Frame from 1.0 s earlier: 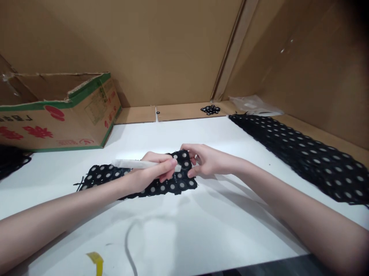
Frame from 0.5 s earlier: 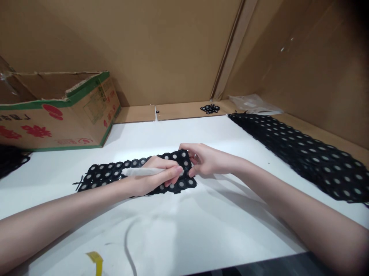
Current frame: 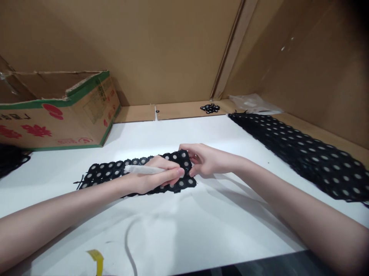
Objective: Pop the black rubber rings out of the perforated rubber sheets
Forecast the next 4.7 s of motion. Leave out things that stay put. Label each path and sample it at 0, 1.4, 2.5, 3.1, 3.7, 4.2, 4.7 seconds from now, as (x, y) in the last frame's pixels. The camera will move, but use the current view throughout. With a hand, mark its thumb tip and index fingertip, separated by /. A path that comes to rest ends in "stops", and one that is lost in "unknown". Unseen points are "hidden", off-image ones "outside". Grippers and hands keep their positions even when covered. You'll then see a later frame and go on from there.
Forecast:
white pen-shaped tool: (153, 171) (152, 182) (138, 152) (145, 160) (147, 162) (139, 159) (144, 166)
left hand: (183, 170)/(168, 186) (185, 180)/(170, 199) (168, 151)/(156, 169) (170, 153)/(161, 168) (172, 155)/(160, 170) (168, 155)/(157, 173) (172, 160)/(160, 177)
right hand: (191, 174)/(192, 160) (194, 188)/(189, 164) (185, 174)/(185, 161) (181, 157)/(179, 158) (181, 157)/(178, 159) (180, 165)/(181, 162) (182, 166)/(185, 163)

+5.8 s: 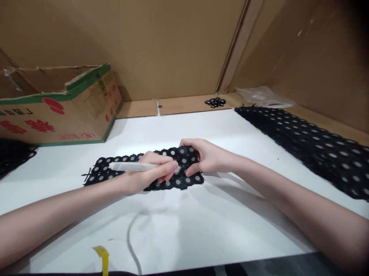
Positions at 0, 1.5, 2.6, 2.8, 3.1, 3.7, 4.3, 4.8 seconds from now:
white pen-shaped tool: (144, 167) (147, 172) (142, 148) (145, 148) (145, 151) (146, 150) (144, 156) (148, 159)
black perforated rubber sheet: (145, 171) (145, 168) (152, 172) stops
left hand: (176, 164)/(163, 183) (181, 168)/(167, 188) (171, 145)/(159, 163) (171, 145)/(162, 161) (171, 145)/(162, 161) (172, 147)/(161, 163) (172, 152)/(163, 168) (176, 156)/(163, 172)
right hand: (186, 174)/(186, 157) (187, 178)/(189, 156) (186, 160)/(188, 154) (180, 148)/(179, 150) (181, 149)/(178, 150) (180, 154)/(178, 151) (183, 156)/(185, 156) (184, 157)/(185, 156)

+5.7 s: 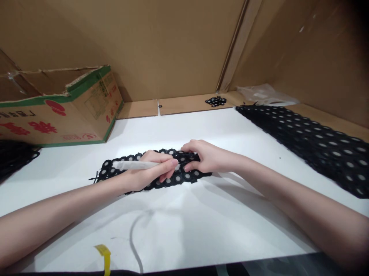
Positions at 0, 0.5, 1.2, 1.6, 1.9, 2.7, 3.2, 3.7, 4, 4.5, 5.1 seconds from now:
white pen-shaped tool: (146, 166) (148, 169) (146, 176) (151, 177) (150, 176) (142, 148) (143, 153) (141, 150) (141, 158) (146, 162) (145, 165)
black perforated rubber sheet: (155, 169) (155, 169) (154, 167) (154, 168) (154, 167) (158, 174) (158, 174) (159, 173) (161, 173) (161, 173) (164, 172)
left hand: (177, 161)/(166, 180) (179, 163)/(169, 183) (181, 170)/(167, 191) (184, 173)/(169, 194) (184, 174)/(167, 194) (169, 145)/(160, 161) (171, 149)/(160, 164) (169, 146)/(160, 163) (171, 153)/(161, 171) (174, 156)/(164, 174) (173, 159)/(164, 177)
right hand: (185, 168)/(192, 162) (186, 169)/(190, 163) (188, 181)/(190, 163) (188, 180)/(188, 164) (188, 179)/(185, 162) (181, 151)/(178, 153) (183, 152)/(178, 154) (181, 157)/(179, 156) (181, 158)/(179, 156) (184, 158)/(181, 158) (184, 172)/(183, 162)

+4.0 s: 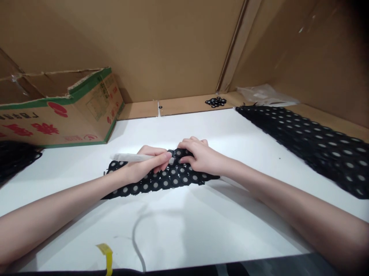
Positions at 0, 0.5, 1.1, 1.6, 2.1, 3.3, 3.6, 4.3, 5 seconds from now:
white pen-shaped tool: (142, 159) (146, 163) (146, 165) (128, 163) (98, 157) (79, 166) (94, 169) (99, 170) (89, 173)
black perforated rubber sheet: (161, 173) (162, 173) (165, 172) (169, 172) (153, 173) (128, 169) stops
left hand: (171, 154)/(161, 171) (174, 157)/(164, 175) (173, 159)/(164, 177) (156, 156)/(146, 175) (131, 155)/(118, 174) (105, 161)/(100, 181) (121, 166)/(114, 183) (126, 170)/(113, 186) (117, 170)/(109, 188)
right hand: (181, 158)/(180, 156) (184, 158)/(181, 158) (184, 172)/(183, 162) (186, 172)/(188, 167) (168, 173)/(169, 168) (135, 176)/(136, 165) (140, 171)/(140, 162) (143, 170)/(140, 164) (134, 187)/(134, 166)

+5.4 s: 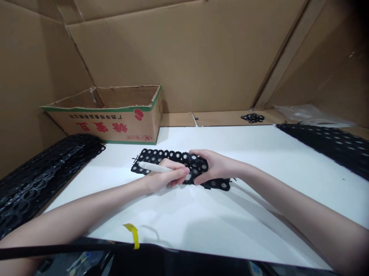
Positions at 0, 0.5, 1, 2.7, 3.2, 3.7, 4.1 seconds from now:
white pen-shaped tool: (163, 170) (167, 171) (163, 165) (162, 159) (166, 162) (167, 162) (169, 160)
black perforated rubber sheet: (330, 146) (330, 146) (330, 146) (330, 146) (365, 151) outside outside
left hand: (189, 169)/(177, 185) (194, 176)/(177, 189) (188, 164)/(176, 181) (168, 148)/(171, 147) (161, 151)/(173, 150) (163, 150)/(173, 150) (164, 146)/(173, 144)
right hand: (195, 183)/(190, 164) (195, 184)/(189, 165) (197, 175)/(191, 158) unknown

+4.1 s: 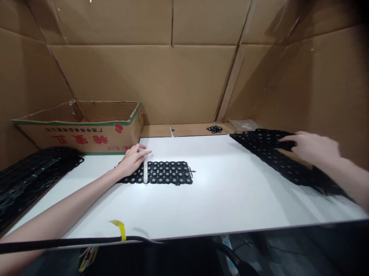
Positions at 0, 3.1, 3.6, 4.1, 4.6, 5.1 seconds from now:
white pen-shaped tool: (146, 168) (146, 168) (146, 168) (146, 168) (142, 163) (148, 155)
black perforated rubber sheet: (288, 152) (265, 154) stops
right hand: (292, 146)/(280, 142) (146, 207)/(138, 210) (147, 207)/(138, 209) (180, 160)/(176, 159) (177, 168)/(175, 163) (176, 164)/(173, 162)

